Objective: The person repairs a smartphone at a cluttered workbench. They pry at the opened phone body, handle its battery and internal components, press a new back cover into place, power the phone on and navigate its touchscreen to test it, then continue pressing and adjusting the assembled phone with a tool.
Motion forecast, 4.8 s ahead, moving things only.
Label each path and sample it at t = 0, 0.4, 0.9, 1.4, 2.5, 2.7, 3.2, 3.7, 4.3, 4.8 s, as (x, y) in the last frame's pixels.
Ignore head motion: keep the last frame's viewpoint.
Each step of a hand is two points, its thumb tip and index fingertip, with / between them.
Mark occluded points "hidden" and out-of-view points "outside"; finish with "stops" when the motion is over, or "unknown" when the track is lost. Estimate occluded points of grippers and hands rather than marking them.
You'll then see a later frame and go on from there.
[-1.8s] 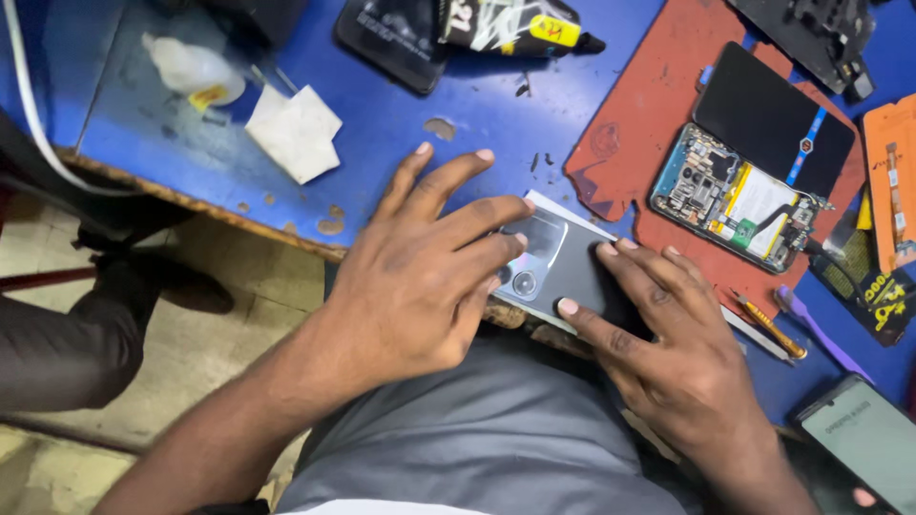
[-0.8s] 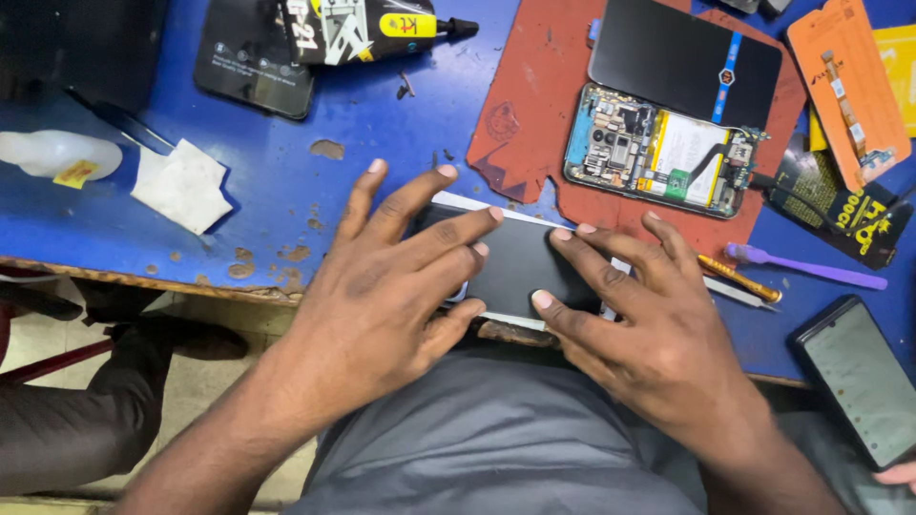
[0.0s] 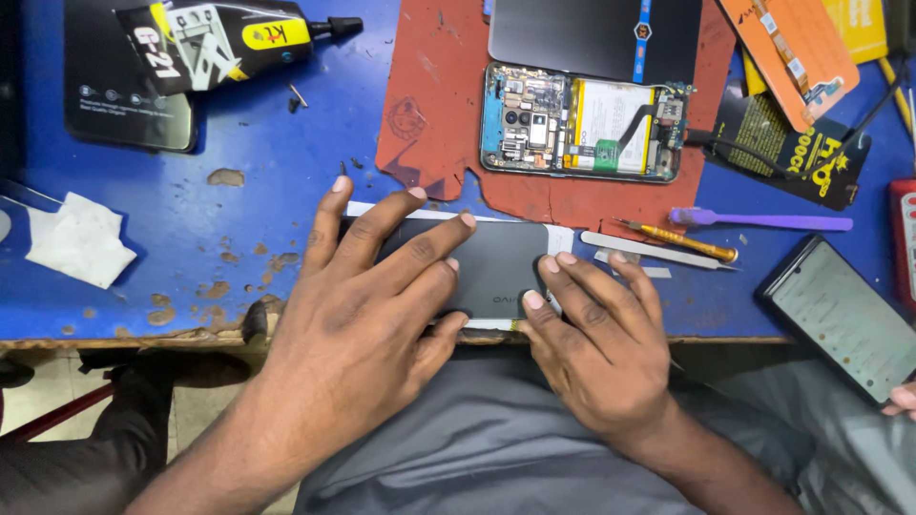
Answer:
dark grey smartphone with UD HD+ screen film: (458, 267) (459, 268) (443, 259) (452, 258) (477, 256) (480, 251) (472, 279) (461, 273) (450, 225) (461, 221)
left hand: (455, 324)/(443, 286) (467, 322)/(452, 288) (504, 319)/(495, 273) (498, 316)/(489, 265) (407, 309)/(374, 317) (410, 307)/(379, 318) (428, 323)/(414, 297) (399, 292)/(413, 262) (452, 253)/(452, 218) (461, 240)/(461, 197)
right hand: (529, 324)/(535, 298) (536, 322)/(535, 297) (539, 327)/(529, 290) (535, 329)/(520, 288) (565, 316)/(548, 277) (563, 313)/(550, 275) (536, 328)/(545, 292) (532, 294)/(517, 264) (509, 288)/(537, 209) (514, 282)/(546, 188)

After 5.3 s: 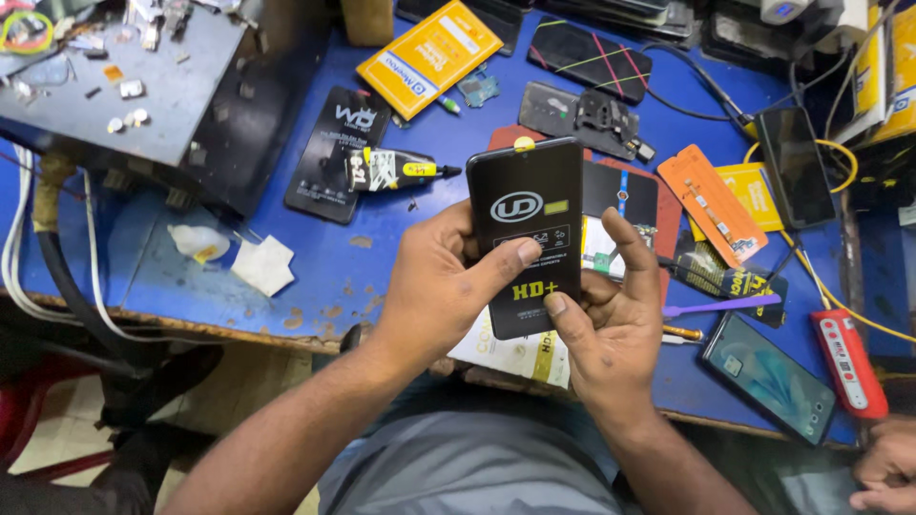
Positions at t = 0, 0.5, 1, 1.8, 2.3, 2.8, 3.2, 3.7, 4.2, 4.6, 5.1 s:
dark grey smartphone with UD HD+ screen film: (527, 237) (507, 243) (529, 143) (504, 166) (506, 175) (511, 185) (528, 193) (516, 175) stops
left hand: (527, 250)/(532, 223) (440, 216)/(542, 213) (450, 102)/(573, 113) (446, 112)/(546, 151) (448, 129)/(544, 168) (456, 141)/(539, 176) (478, 142)/(555, 174) (464, 126)/(555, 169) (456, 127)/(546, 159) stops
right hand: (554, 299)/(613, 218) (532, 302)/(589, 223) (549, 217)/(614, 117) (591, 217)/(650, 146) (600, 225)/(630, 176) (517, 285)/(518, 235) (573, 225)/(595, 159) (559, 236)/(572, 185) (549, 243)/(551, 199) (557, 243)/(554, 199) (559, 243)/(557, 201)

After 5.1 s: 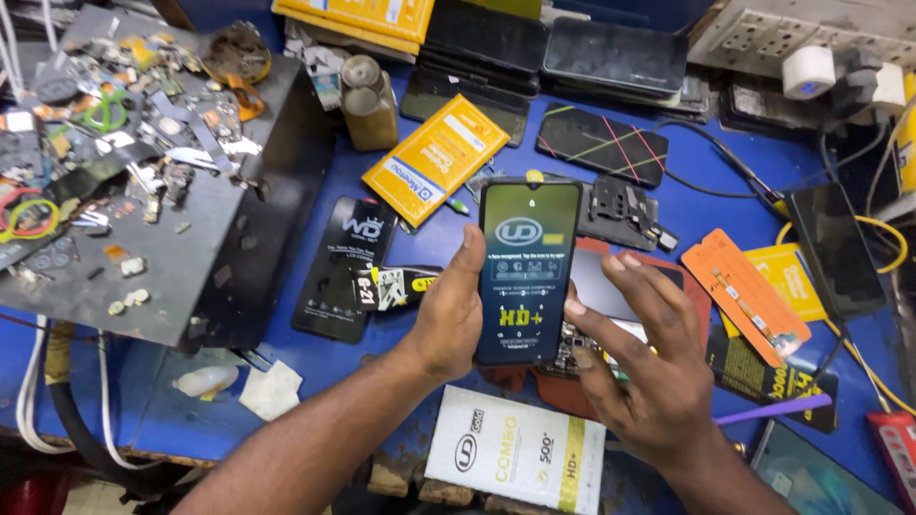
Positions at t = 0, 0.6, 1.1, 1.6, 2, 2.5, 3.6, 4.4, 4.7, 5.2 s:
dark grey smartphone with UD HD+ screen film: (525, 275) (530, 273) (534, 275) (535, 274) (535, 273) (541, 279) (551, 286) (525, 263) stops
left hand: (466, 228)/(556, 261) (473, 227)/(562, 253) (478, 228)/(565, 253) (479, 228)/(563, 248) (479, 227)/(564, 252) (483, 231)/(576, 259) (495, 241)/(563, 261) (463, 220)/(559, 245) (463, 220)/(559, 241) (467, 222)/(564, 253)
right hand: (579, 347)/(574, 310) (572, 348)/(568, 310) (575, 348)/(570, 313) (573, 349)/(568, 312) (571, 351)/(565, 311) (555, 357)/(551, 311) (539, 374)/(531, 326) (580, 356)/(562, 333) (574, 361)/(546, 339) (604, 354)/(579, 328)

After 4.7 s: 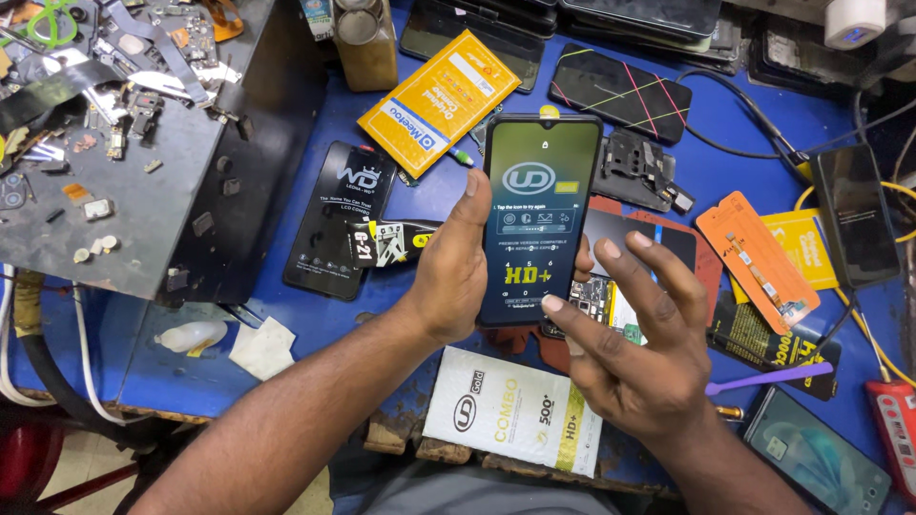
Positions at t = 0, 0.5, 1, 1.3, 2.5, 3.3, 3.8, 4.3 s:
dark grey smartphone with UD HD+ screen film: (534, 223) (537, 224) (555, 258) (562, 279) (552, 248) (540, 218) (548, 219) (559, 236)
left hand: (467, 173)/(569, 199) (472, 175)/(574, 212) (506, 206)/(590, 235) (522, 224)/(598, 267) (495, 199)/(565, 212) (473, 173)/(566, 189) (482, 171)/(572, 192) (501, 180)/(584, 192)
right hand: (577, 324)/(551, 302) (609, 318)/(586, 291) (619, 289)/(627, 242) (604, 286)/(648, 212) (570, 316)/(578, 262) (557, 346)/(535, 322) (576, 316)/(575, 270) (562, 325)/(561, 284)

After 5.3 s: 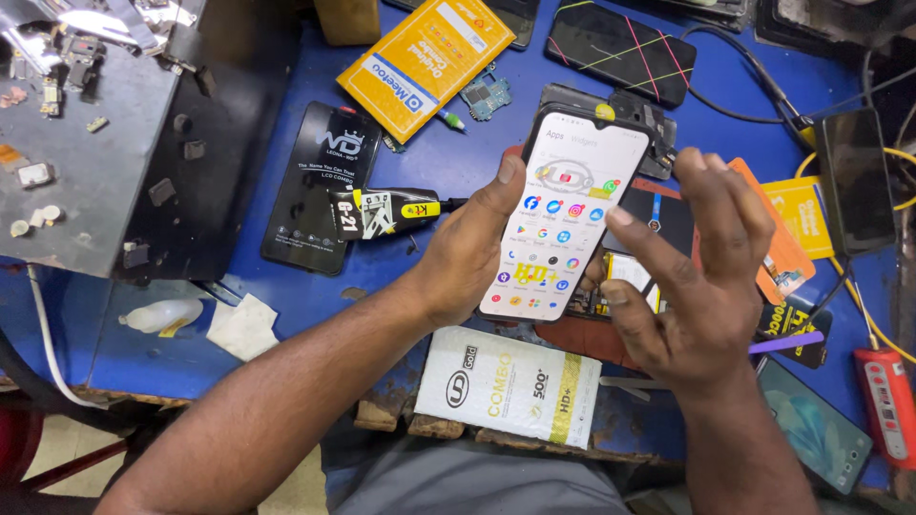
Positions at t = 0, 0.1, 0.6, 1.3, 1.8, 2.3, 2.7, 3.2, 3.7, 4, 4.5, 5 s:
dark grey smartphone with UD HD+ screen film: (561, 217) (559, 216) (554, 209) (560, 213) (559, 215) (563, 218) (546, 190) (555, 208) (539, 181) (539, 181) (545, 189) (568, 230)
left hand: (506, 159)/(594, 177) (508, 160)/(598, 183) (495, 152)/(589, 184) (500, 155)/(581, 171) (502, 163)/(584, 169) (506, 165)/(589, 173) (481, 137)/(583, 149) (499, 154)/(592, 175) (464, 133)/(566, 141) (466, 126)/(548, 126) (475, 140)/(565, 165) (509, 174)/(592, 185)
right hand: (608, 275)/(621, 213) (597, 276)/(611, 216) (559, 307)/(557, 263) (568, 299)/(580, 236) (564, 306)/(571, 252) (571, 285)/(590, 219) (546, 340)/(540, 306) (581, 288)/(621, 200) (552, 330)/(528, 305) (548, 337)/(536, 305) (537, 315)/(542, 254) (542, 300)/(561, 217)

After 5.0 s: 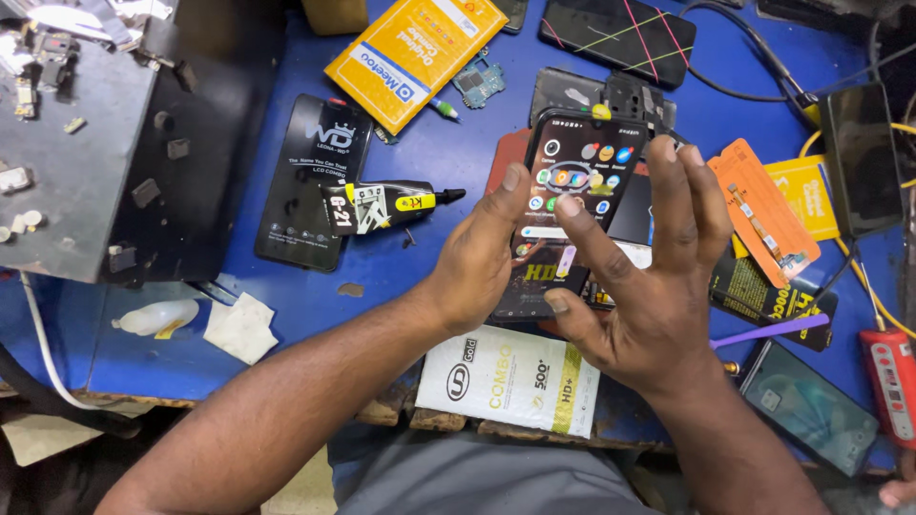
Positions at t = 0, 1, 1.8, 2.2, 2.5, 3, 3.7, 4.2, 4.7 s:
dark grey smartphone with UD HD+ screen film: (567, 219) (560, 215) (525, 158) (511, 144) (496, 135) (496, 156) (535, 221) (545, 236) (538, 229)
left hand: (505, 162)/(591, 171) (501, 162)/(578, 160) (442, 121)/(528, 115) (429, 104)/(514, 95) (408, 94)/(525, 116) (413, 104)/(542, 121) (473, 170)/(566, 197) (487, 187)/(565, 211) (477, 174)/(561, 188)
right hand: (542, 291)/(559, 205) (526, 295)/(535, 226) (518, 303)/(503, 260) (527, 291)/(498, 261) (531, 292)/(507, 266) (572, 257)/(555, 227) (608, 208)/(605, 160) (585, 212)/(578, 157) (529, 243)/(517, 200)

